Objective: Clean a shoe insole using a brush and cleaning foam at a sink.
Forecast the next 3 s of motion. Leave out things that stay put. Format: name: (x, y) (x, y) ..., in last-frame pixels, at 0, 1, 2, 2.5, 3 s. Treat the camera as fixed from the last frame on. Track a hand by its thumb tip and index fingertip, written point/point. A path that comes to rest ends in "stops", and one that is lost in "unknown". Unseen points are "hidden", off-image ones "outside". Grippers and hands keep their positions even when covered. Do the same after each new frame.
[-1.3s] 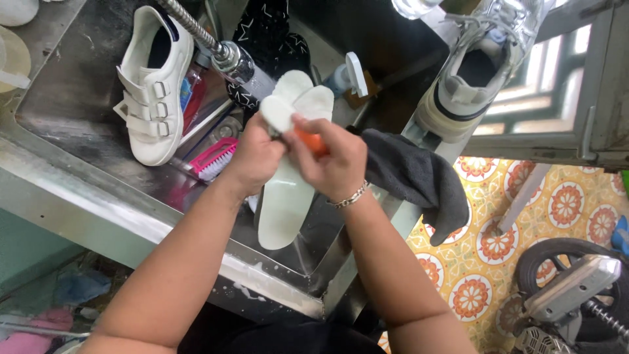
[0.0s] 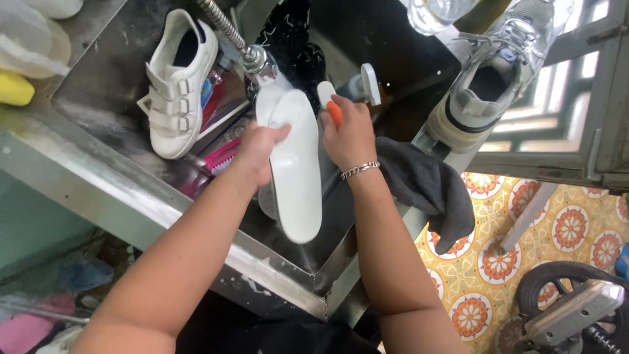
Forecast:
pair of white insoles: (294, 162) (268, 103) (313, 72) (309, 80) (312, 84)
chrome faucet sprayer with flexible hose: (258, 62) (258, 62) (258, 62) (213, 139) (222, 123)
left hand: (292, 126)/(296, 112) (229, 65)/(235, 53) (253, 74)/(256, 63) (180, 110)/(215, 107) (186, 94)/(216, 82)
right hand: (328, 113)/(337, 100) (279, 117)/(290, 110) (321, 103)/(332, 79) (317, 104)/(327, 81) (315, 103)/(326, 80)

